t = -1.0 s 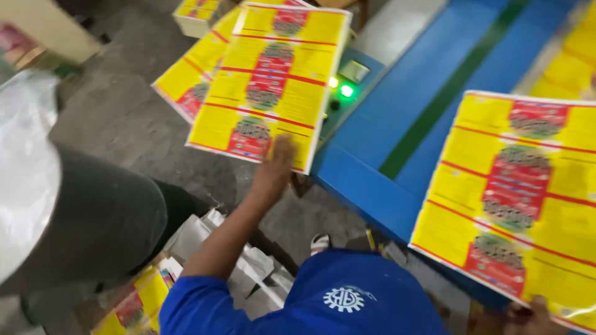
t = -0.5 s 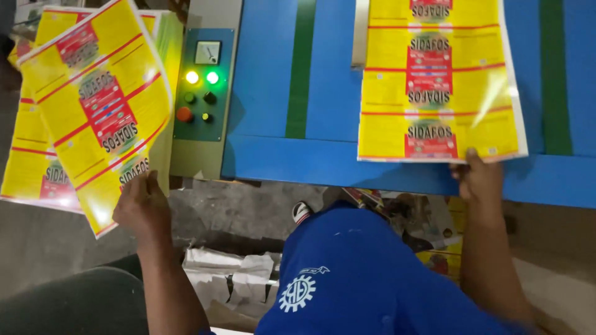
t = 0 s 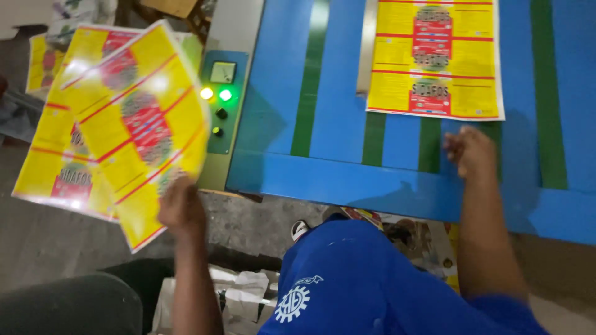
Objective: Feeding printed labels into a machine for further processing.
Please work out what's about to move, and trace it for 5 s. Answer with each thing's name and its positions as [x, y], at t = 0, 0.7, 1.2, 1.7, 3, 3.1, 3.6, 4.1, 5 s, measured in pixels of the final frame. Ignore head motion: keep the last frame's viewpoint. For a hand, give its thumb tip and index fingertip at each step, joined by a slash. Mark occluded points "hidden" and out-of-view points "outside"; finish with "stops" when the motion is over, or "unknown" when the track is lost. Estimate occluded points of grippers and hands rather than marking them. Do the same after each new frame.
yellow and red printed label sheet: [145, 129] [333, 130] [405, 130] [434, 68] hidden hidden hidden hidden hidden
yellow and red printed label sheet: [73, 135] [73, 135] [156, 75] [111, 82] [415, 102] [431, 107] [433, 74] [436, 38] hidden
yellow and red printed label sheet: hidden hidden hidden hidden [105, 67] [105, 67] [115, 89] [136, 99] [429, 91]
left hand: [190, 181]/[190, 175] [175, 155]/[151, 148] [129, 152]/[129, 151] [139, 164]/[139, 173] [171, 141]/[147, 137] [148, 161]/[114, 160] [132, 178]/[122, 187] [168, 179]/[169, 174] [170, 163]/[148, 163]

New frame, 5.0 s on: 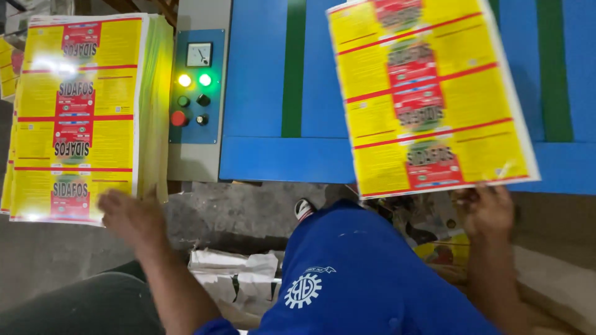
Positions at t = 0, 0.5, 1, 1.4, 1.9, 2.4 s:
yellow and red printed label sheet: [418, 86] [429, 59] [418, 30] [418, 30] [418, 30] hidden
yellow and red printed label sheet: [74, 119] [78, 126] [119, 142] [257, 132] [430, 93] [432, 77]
yellow and red printed label sheet: hidden hidden [9, 176] [9, 176] [9, 176] [60, 146]
left hand: [152, 188]/[128, 192] [121, 202]/[117, 215] [192, 195]/[193, 195] [350, 169]/[339, 149] [131, 194]/[91, 201] [111, 215]/[109, 225]
right hand: [475, 181]/[474, 174] [473, 138]/[471, 130] [428, 145]/[427, 137] [350, 177]/[347, 173] [486, 185]/[485, 180] [473, 164]/[473, 157]

